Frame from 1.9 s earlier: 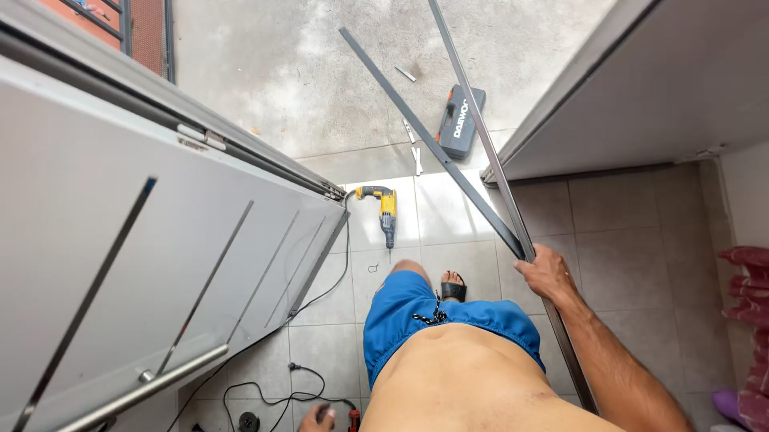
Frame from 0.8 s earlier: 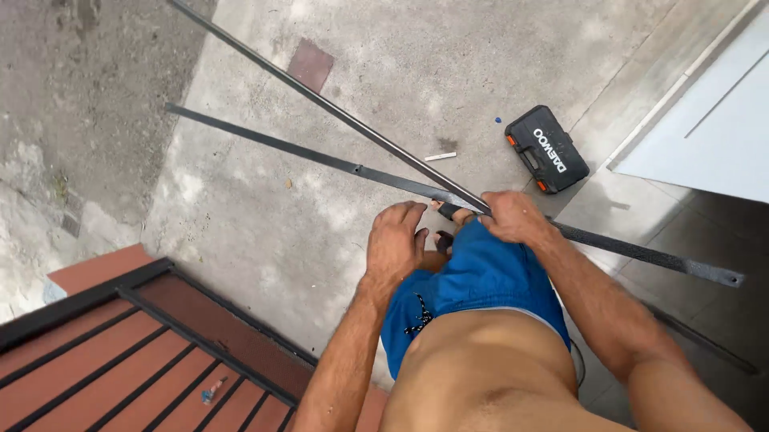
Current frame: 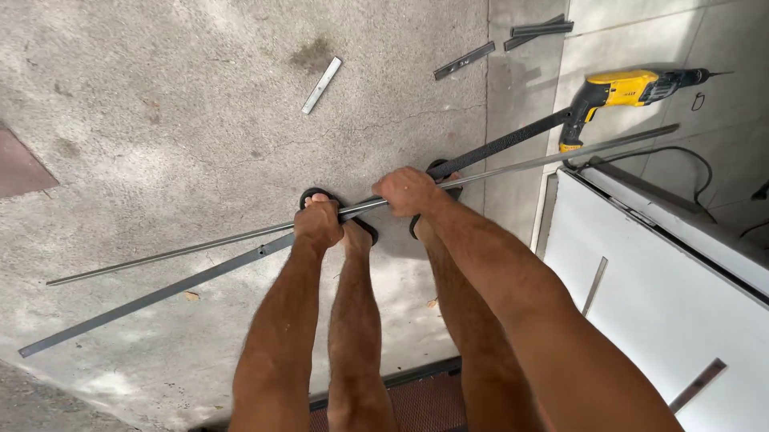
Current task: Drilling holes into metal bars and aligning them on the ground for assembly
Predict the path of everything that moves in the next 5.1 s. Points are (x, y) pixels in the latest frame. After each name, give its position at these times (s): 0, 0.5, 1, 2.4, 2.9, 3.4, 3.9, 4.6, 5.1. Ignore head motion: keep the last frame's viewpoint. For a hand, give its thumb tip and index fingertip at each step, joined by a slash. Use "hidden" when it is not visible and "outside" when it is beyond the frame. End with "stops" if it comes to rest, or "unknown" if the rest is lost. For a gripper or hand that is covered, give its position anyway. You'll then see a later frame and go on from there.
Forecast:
long dark flat metal bar: (276, 245) (257, 191) (249, 197) (262, 186) (230, 206) (263, 192) (273, 185) stops
long silver metal bar: (348, 210) (328, 159) (310, 158) hidden hidden hidden hidden hidden hidden
yellow and black corded drill: (627, 89) (627, 89) (627, 89) (627, 89) (627, 89) (617, 89) (656, 98) (592, 238) (579, 193)
left hand: (337, 226)/(330, 212) (308, 168)/(309, 165) (296, 166)/(295, 163) (321, 157)/(320, 154) (293, 177)/(288, 169) (344, 161)/(346, 152) (381, 169)/(371, 151) (563, 203)/(556, 192) (445, 99)/(446, 70)
right hand: (389, 202)/(389, 196) (369, 154)/(369, 143) (399, 153)/(396, 141) (540, 85)/(556, 70) (573, 98)/(608, 84) (570, 99)/(603, 101) (628, 143)/(645, 140) (588, 326)/(619, 240) (575, 246)/(602, 209)

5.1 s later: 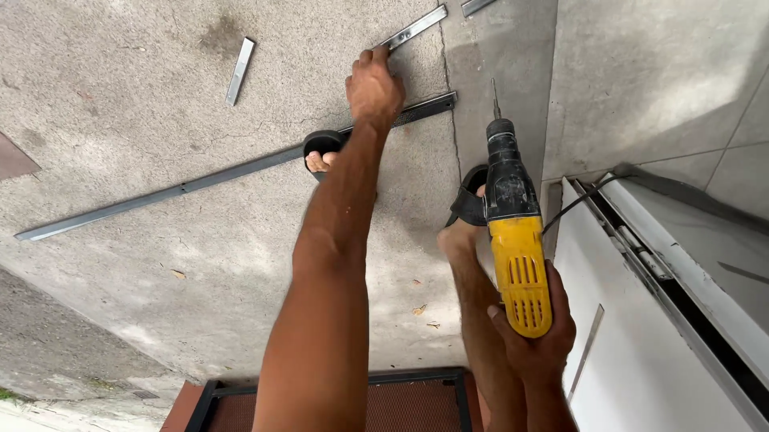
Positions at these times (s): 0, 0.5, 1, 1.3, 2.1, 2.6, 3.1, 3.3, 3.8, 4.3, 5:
long dark flat metal bar: (216, 179) (216, 179) (214, 179) (210, 171) (209, 168) (209, 168) (208, 167) (210, 168) (206, 166) stops
long silver metal bar: hidden hidden hidden hidden hidden hidden hidden hidden (87, 179) (87, 171) (81, 165)
yellow and black corded drill: (515, 234) (527, 222) (518, 215) (511, 210) (502, 205) (492, 203) (477, 191) (472, 178) (452, 116) (445, 111) (441, 101)
short metal offcut with drill holes: (411, 30) (441, 71) (443, 63) stops
left hand: (384, 86)/(386, 47) (415, 83)/(419, 78) (398, 114)/(399, 111) (386, 96)/(388, 92) (402, 92)/(405, 80) (402, 89)/(404, 80) (405, 87)/(404, 81) (407, 86)/(406, 83) (411, 86)/(411, 84) stops
right hand: (491, 309)/(545, 262) (505, 298)/(558, 253) (496, 290)/(550, 244) (492, 288)/(544, 239) (485, 284)/(538, 234) (480, 282)/(527, 231) (466, 274)/(511, 217) (461, 263)/(508, 205) (450, 207)/(497, 123) (450, 208)/(495, 123) (446, 203)/(488, 113)

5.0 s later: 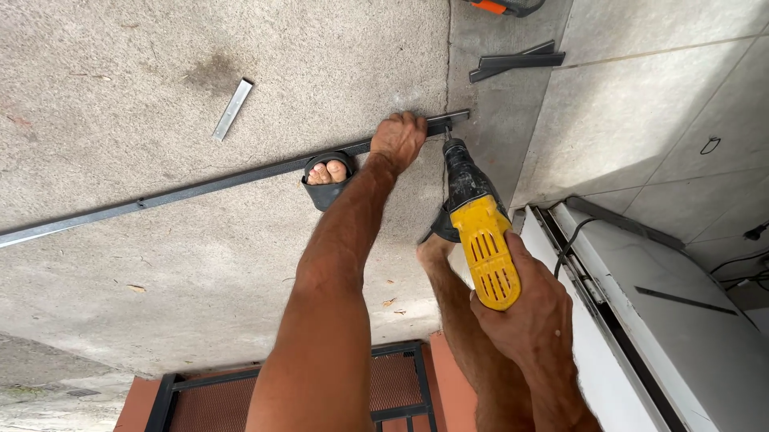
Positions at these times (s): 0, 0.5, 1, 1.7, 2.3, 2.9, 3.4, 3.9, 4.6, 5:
long dark flat metal bar: (180, 193) (183, 192) (185, 192) (183, 194) (184, 196) (180, 190) (176, 188) (176, 187) (192, 188) (198, 187)
long silver metal bar: (60, 228) (73, 223) (86, 224) (85, 231) (86, 235) (97, 220) (131, 209) (150, 206) (205, 207) (243, 208)
yellow and black corded drill: (478, 222) (483, 224) (485, 225) (490, 226) (490, 224) (483, 222) (479, 222) (503, 249) (592, 214) (563, 185)
right hand: (476, 297)/(513, 230) (481, 302)/(508, 229) (487, 302)/(501, 229) (492, 296)/(510, 226) (494, 290)/(506, 221) (488, 295)/(495, 223) (485, 291)/(492, 224) (510, 325)/(529, 250) (595, 256)/(577, 225) (554, 217)/(543, 192)

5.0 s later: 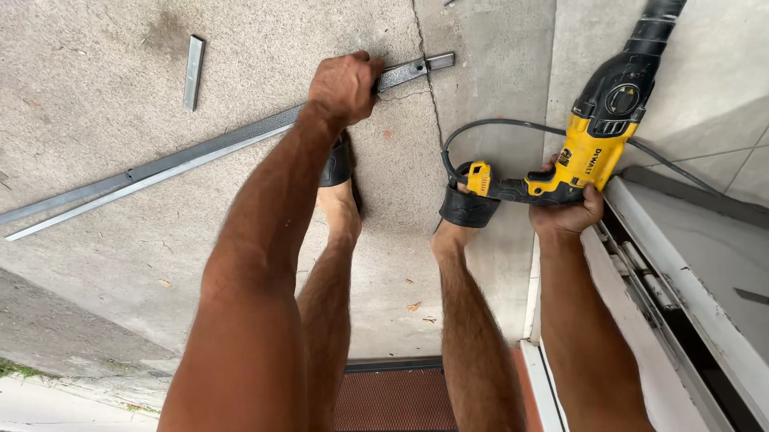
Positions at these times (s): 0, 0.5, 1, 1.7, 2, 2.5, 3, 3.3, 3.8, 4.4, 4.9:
long dark flat metal bar: (168, 162) (157, 143) stops
long silver metal bar: (174, 172) (189, 164) (192, 161) (199, 170) (199, 168) (200, 164) (197, 161) (195, 158) (188, 156) (191, 157) (196, 154)
yellow and black corded drill: (598, 138) (590, 133) (590, 133) (590, 133) (590, 133) (590, 133) (590, 133) (592, 129) (613, 169) (526, 215) (619, 190)
left hand: (363, 83)/(378, 72) (371, 81)/(351, 64) (337, 102)/(340, 100) (341, 126)/(343, 123) (340, 126)/(343, 120) (345, 118)/(343, 110) (354, 103)/(348, 98) (359, 99)/(348, 80) (342, 84)/(347, 74) (348, 79)/(349, 74) (339, 91)/(343, 79)
right hand: (587, 186)/(573, 155) (521, 226)/(530, 212) (442, 208)/(451, 185) (431, 101)/(435, 81) (431, 106)/(437, 81) (450, 130)/(457, 108) (496, 182)/(507, 195) (553, 159)/(552, 159) (577, 233)/(577, 216) (534, 301)/(604, 277) (600, 261)/(594, 246)

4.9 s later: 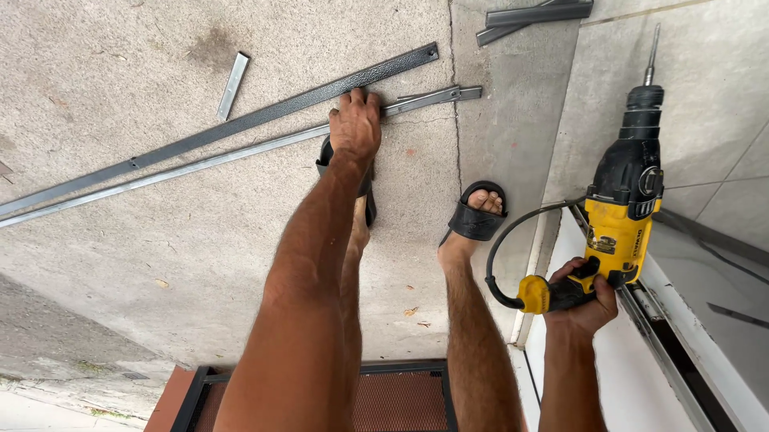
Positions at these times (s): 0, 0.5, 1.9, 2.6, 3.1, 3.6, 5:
long silver metal bar: (210, 162) (215, 160) (191, 167) (191, 167) (191, 167) (191, 167) (253, 143)
yellow and black corded drill: (621, 220) (597, 167) (584, 157) stops
left hand: (368, 115)/(371, 104) (376, 114)/(378, 105) outside outside outside outside (241, 168)/(225, 148)
right hand: (600, 277)/(594, 264) (573, 208)/(565, 199) (551, 359)/(555, 344) (445, 395)/(453, 379) outside (414, 401)/(421, 369) (425, 192)/(420, 179)

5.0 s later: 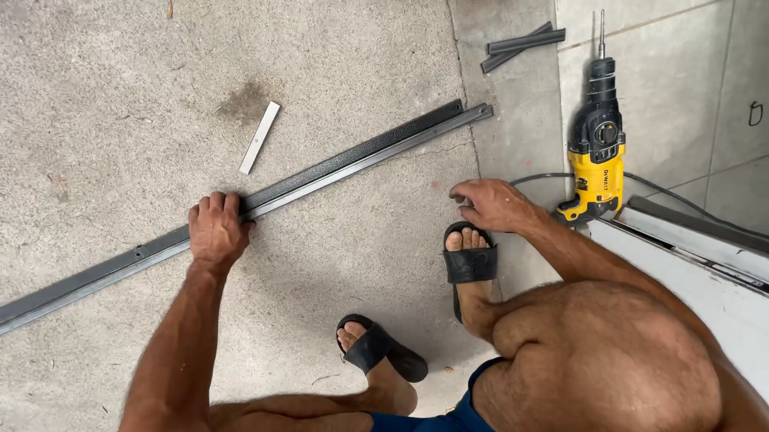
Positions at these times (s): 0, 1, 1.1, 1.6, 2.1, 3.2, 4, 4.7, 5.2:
long dark flat metal bar: (168, 241) (176, 245) (184, 246) (183, 236) (189, 223) (207, 233) (257, 217) (256, 214) (243, 213)
long silver metal bar: (258, 211) (275, 217) (281, 217) (284, 209) (287, 202) (277, 210) (255, 221) (256, 218) (238, 222)
short metal offcut with drill holes: (463, 119) (463, 119) (463, 119) (463, 119) (463, 119) (463, 119) (463, 119) (437, 140) (420, 154)
left hand: (249, 228)/(233, 207) (271, 237)/(264, 218) (279, 234)/(274, 219) (283, 224)/(280, 213) (287, 207)/(275, 193) (266, 218)/(261, 213) (240, 229)/(231, 225) (247, 218)/(243, 209) (302, 192)/(300, 188)
right hand: (462, 209)/(453, 197) (436, 153)/(431, 152) (441, 153)/(440, 152) (448, 143)/(446, 144) (452, 131)/(449, 130) (478, 138)/(475, 121) (501, 124)/(510, 108) (553, 126)/(559, 109) (439, 168)/(440, 167)

